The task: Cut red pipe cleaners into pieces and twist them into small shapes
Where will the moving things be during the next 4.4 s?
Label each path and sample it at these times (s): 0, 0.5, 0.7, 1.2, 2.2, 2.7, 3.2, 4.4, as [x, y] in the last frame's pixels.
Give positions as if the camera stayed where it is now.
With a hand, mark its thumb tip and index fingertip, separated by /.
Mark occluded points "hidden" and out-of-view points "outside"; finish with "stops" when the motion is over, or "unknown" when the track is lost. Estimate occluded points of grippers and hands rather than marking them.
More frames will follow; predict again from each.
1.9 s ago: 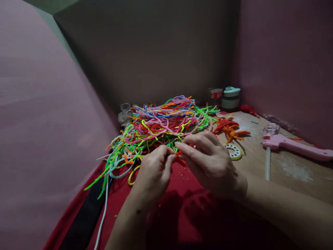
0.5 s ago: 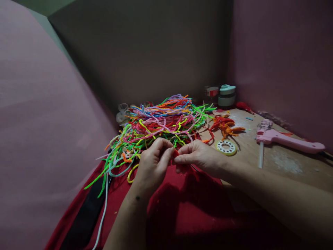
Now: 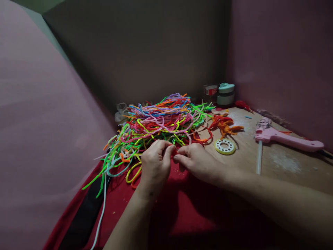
red pipe cleaner piece: [175, 154] [174, 154] [177, 164] [182, 143] [185, 147] [185, 146] [183, 147] [183, 140]
left hand: [177, 145]/[178, 149] [178, 144]/[176, 150] [181, 145]/[179, 152] [187, 148]/[185, 153] [188, 152]/[187, 155] [193, 153]/[191, 161] [185, 149]/[186, 146] [178, 146]/[176, 145]
right hand: [178, 157]/[183, 167] [176, 152]/[176, 165] [175, 155]/[173, 163] [182, 141]/[182, 143] [186, 136]/[187, 136] [186, 137]/[187, 137] [185, 136]/[188, 139] [187, 133]/[190, 132]

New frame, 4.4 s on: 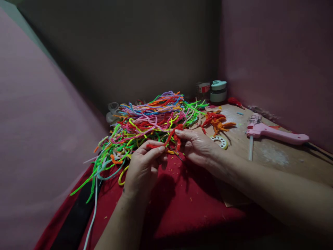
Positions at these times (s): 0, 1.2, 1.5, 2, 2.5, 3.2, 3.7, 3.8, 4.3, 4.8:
red pipe cleaner piece: [174, 139] [179, 138] [179, 135] [178, 141] [174, 143] [173, 146] [173, 146] [173, 146] [169, 143] [172, 145]
left hand: [170, 146]/[167, 145] [178, 149]/[181, 155] [163, 143]/[164, 140] [176, 154]/[188, 153] [173, 155]/[180, 150] [174, 155]/[176, 156] [177, 157]/[177, 158] [177, 157]/[179, 156] [170, 147]/[166, 152] [178, 154]/[175, 153]
right hand: [179, 131]/[181, 131] [181, 129]/[184, 129] [184, 125]/[187, 125] [178, 135]/[181, 134] [178, 147]/[180, 147] [178, 152]/[177, 153] [179, 153]/[180, 154] [177, 152]/[178, 153] [173, 146]/[175, 149] [175, 148]/[175, 147]

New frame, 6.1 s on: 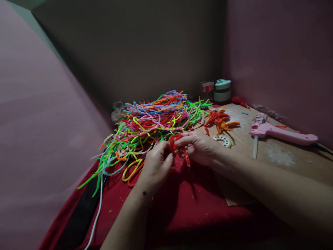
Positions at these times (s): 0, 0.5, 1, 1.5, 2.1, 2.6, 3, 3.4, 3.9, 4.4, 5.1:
red pipe cleaner piece: [176, 144] [173, 145] [175, 143] [176, 141] [176, 143] [168, 137] [167, 139] [169, 139] [171, 138] [169, 138] [173, 139]
left hand: [179, 153]/[180, 148] [176, 153]/[174, 140] [174, 154]/[175, 156] [181, 148]/[179, 158] [180, 148]/[178, 154] [172, 143]/[172, 146] [173, 144]/[172, 145] [176, 146]/[174, 145] [175, 146]/[176, 142] [173, 144]/[175, 138] [176, 145]/[175, 149]
right hand: [180, 145]/[180, 141] [177, 146]/[176, 143] [180, 145]/[178, 142] [181, 143]/[176, 140] [180, 146]/[175, 142] [174, 148]/[180, 151] [173, 144]/[175, 140] [176, 141]/[176, 143] [176, 145]/[178, 149] [176, 142]/[177, 150] [173, 142]/[176, 144]

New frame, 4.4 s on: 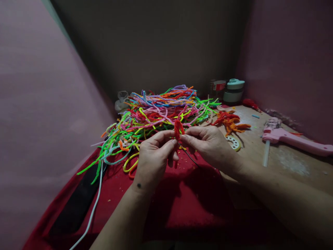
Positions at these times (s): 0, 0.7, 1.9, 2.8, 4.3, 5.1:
red pipe cleaner piece: [178, 131] [184, 133] [183, 137] [178, 141] [176, 144] [179, 136]
left hand: [183, 138]/[184, 133] [187, 140]/[184, 144] [185, 139]/[179, 143] [184, 140]/[182, 139] [180, 134]/[177, 140] [186, 140]/[188, 139]
right hand: [186, 137]/[186, 145] [185, 135]/[187, 138] [185, 137]/[185, 140] [182, 146]/[185, 156] [183, 152]/[182, 152] [187, 141]/[187, 147]

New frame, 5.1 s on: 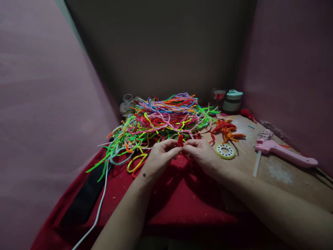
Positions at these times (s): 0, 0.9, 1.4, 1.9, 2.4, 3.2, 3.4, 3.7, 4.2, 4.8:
red pipe cleaner piece: [181, 142] [180, 143] [174, 140] [176, 143] [178, 149] [176, 138] [177, 136] [182, 135] [183, 137] [187, 134]
left hand: [187, 146]/[188, 145] [181, 146]/[185, 148] [182, 140]/[180, 147] [184, 144]/[185, 147] [181, 142]/[183, 145] [180, 144]/[179, 148] [180, 143]/[179, 148] [180, 138]/[180, 144] [189, 147]/[186, 150] [194, 153]/[190, 161]
right hand: [188, 147]/[187, 152] [184, 145]/[185, 148] [182, 146]/[183, 149] [180, 150]/[184, 154] [180, 154]/[189, 159] [179, 139]/[185, 146] [179, 138]/[185, 145] [183, 134]/[186, 139] [184, 140]/[184, 143] [188, 135]/[188, 138]

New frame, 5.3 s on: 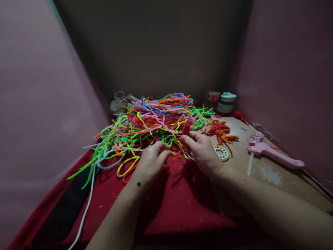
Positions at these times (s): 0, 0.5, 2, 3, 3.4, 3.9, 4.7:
red pipe cleaner piece: [185, 134] [181, 138] [172, 147] [184, 137] [179, 139] [182, 141] [177, 145]
left hand: [178, 151]/[178, 152] [175, 145]/[175, 146] [178, 148]/[180, 151] [190, 160]/[183, 160] [185, 149]/[181, 144] [183, 151]/[181, 145] [181, 151]/[181, 152]
right hand: [186, 134]/[187, 139] [183, 141]/[185, 147] [175, 153]/[179, 160] [187, 135]/[191, 140] [182, 142]/[182, 144] [179, 143]/[182, 149] [180, 147]/[178, 149]

